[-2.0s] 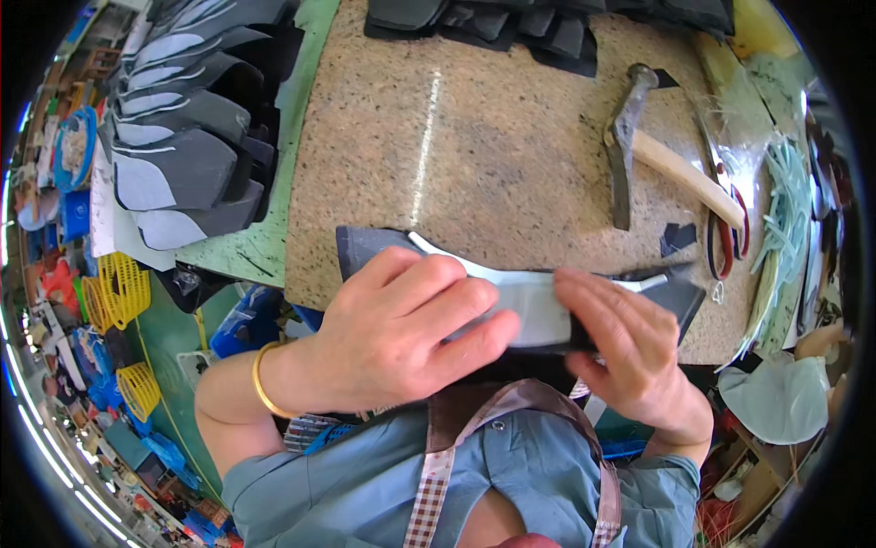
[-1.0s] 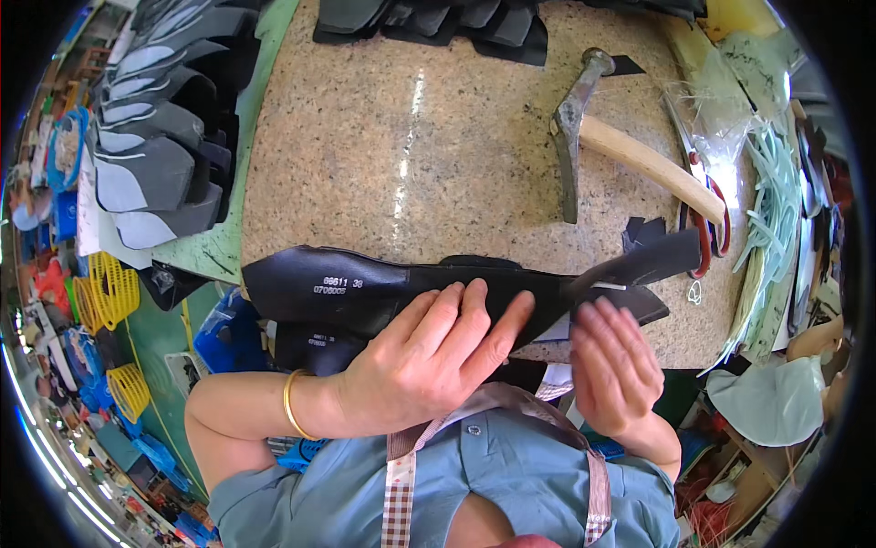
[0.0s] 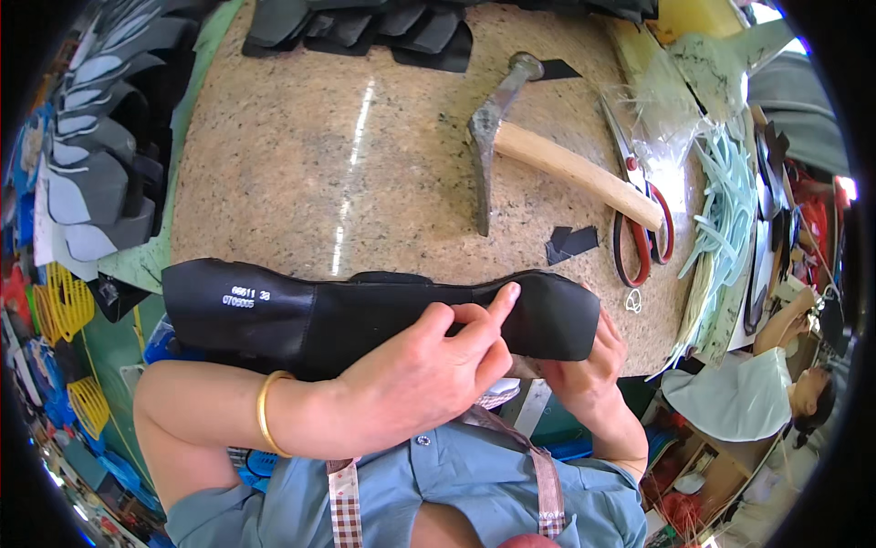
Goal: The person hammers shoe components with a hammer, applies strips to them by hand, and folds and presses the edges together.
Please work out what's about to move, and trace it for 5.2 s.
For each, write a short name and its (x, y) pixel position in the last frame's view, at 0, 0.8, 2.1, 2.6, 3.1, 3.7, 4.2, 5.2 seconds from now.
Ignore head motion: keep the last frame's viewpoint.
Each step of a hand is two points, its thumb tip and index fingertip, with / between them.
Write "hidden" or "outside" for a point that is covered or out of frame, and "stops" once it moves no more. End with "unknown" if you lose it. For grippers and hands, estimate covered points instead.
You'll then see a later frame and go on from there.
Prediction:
black and grey shoe upper: (383, 318) (391, 308) (394, 319) (379, 324) (371, 368) (332, 385) stops
black and grey shoe upper: hidden hidden hidden hidden hidden outside (373, 180) (390, 323)
hammer with wooden handle: (537, 151) (537, 151) (537, 151) (537, 151) (537, 151) (537, 151) (537, 151) (620, 340)
left hand: (454, 356)/(466, 332) (335, 364)/(354, 330) (313, 357)/(335, 317) (349, 384)/(372, 368) (348, 432)/(359, 420) outside (264, 185)/(280, 151) (477, 309)/(504, 295)
right hand: (544, 346)/(535, 317) (406, 405)/(447, 297) (409, 369)/(400, 337) (423, 381)/(407, 350) (441, 421)/(419, 397) outside (575, 143)/(577, 109) (566, 344)/(589, 290)

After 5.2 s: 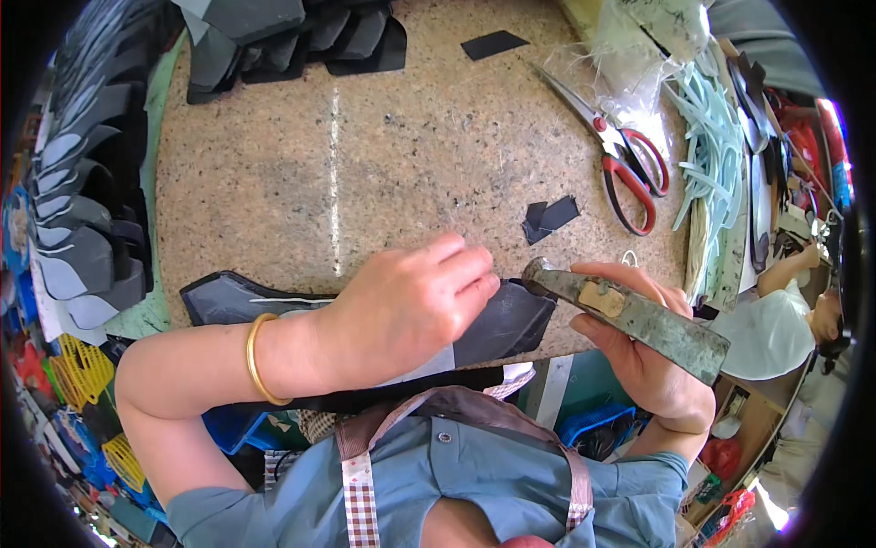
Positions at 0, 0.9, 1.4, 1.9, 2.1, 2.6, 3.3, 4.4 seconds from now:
black and grey shoe upper: (383, 333) (363, 334) (366, 339) (357, 343) (354, 342) (336, 354) (313, 363) (270, 370)
hammer with wooden handle: (619, 312) (568, 350) (502, 378) (493, 385) (495, 363) (448, 357) (393, 367) (319, 391)
left hand: (467, 304)/(491, 285) (413, 333)/(440, 300) (376, 337)/(402, 311) (340, 344)/(363, 318) (330, 345)/(355, 321) (281, 349)/(295, 328) (265, 345)/(278, 331) (252, 367)/(245, 338)
right hand: (562, 326)/(576, 267) (514, 356)/(506, 295) (466, 366)/(464, 307) (435, 379)/(428, 312) (433, 383)/(429, 315) (360, 360)/(345, 296) (339, 384)/(325, 323) (286, 389)/(257, 324)

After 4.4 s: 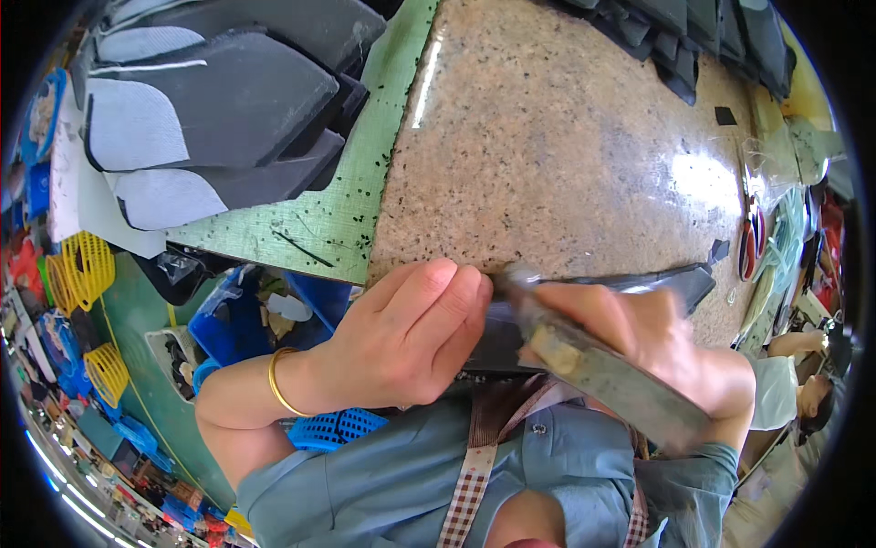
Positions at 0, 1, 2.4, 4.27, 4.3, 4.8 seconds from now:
black and grey shoe upper: (506, 329) (641, 327) (576, 318) (604, 294) (604, 292) (569, 296)
hammer with wooden handle: (582, 356) (706, 166) stops
pale blue strip: hidden (824, 254) (611, 309) (686, 306) (687, 305) hidden
left hand: (457, 320)/(481, 285) (598, 373)/(672, 304) (549, 301)/(617, 292) (596, 326)/(613, 302) (589, 330)/(609, 304) (597, 335)/(606, 318)
right hand: (561, 354)/(560, 277) (805, 253)/(810, 246) (658, 320)/(680, 315) (597, 347)/(615, 323) (605, 351)/(621, 331) (633, 345)/(638, 327)

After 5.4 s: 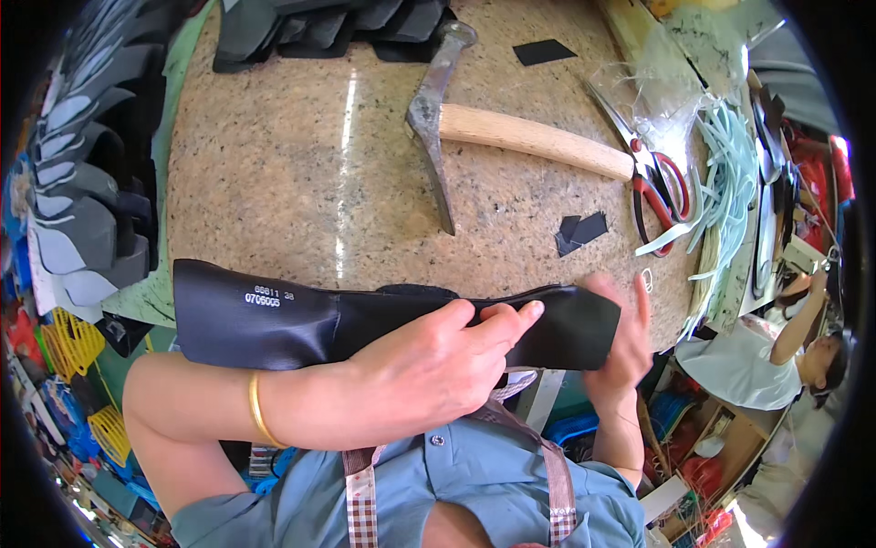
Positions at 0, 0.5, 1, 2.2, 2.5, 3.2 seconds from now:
black and grey shoe upper: (397, 322) (402, 320) (374, 327) (391, 334) (394, 342) (394, 340)
left hand: (462, 371)/(458, 351) (351, 357)/(360, 333) (275, 270)/(290, 206) (370, 386)/(393, 356) (385, 399)/(398, 366) (389, 404)/(395, 382)
right hand: (586, 325)/(592, 304) (393, 406)/(422, 315) (382, 357)/(342, 303) (454, 387)/(436, 360) (441, 390)/(432, 360) (497, 375)/(475, 345)

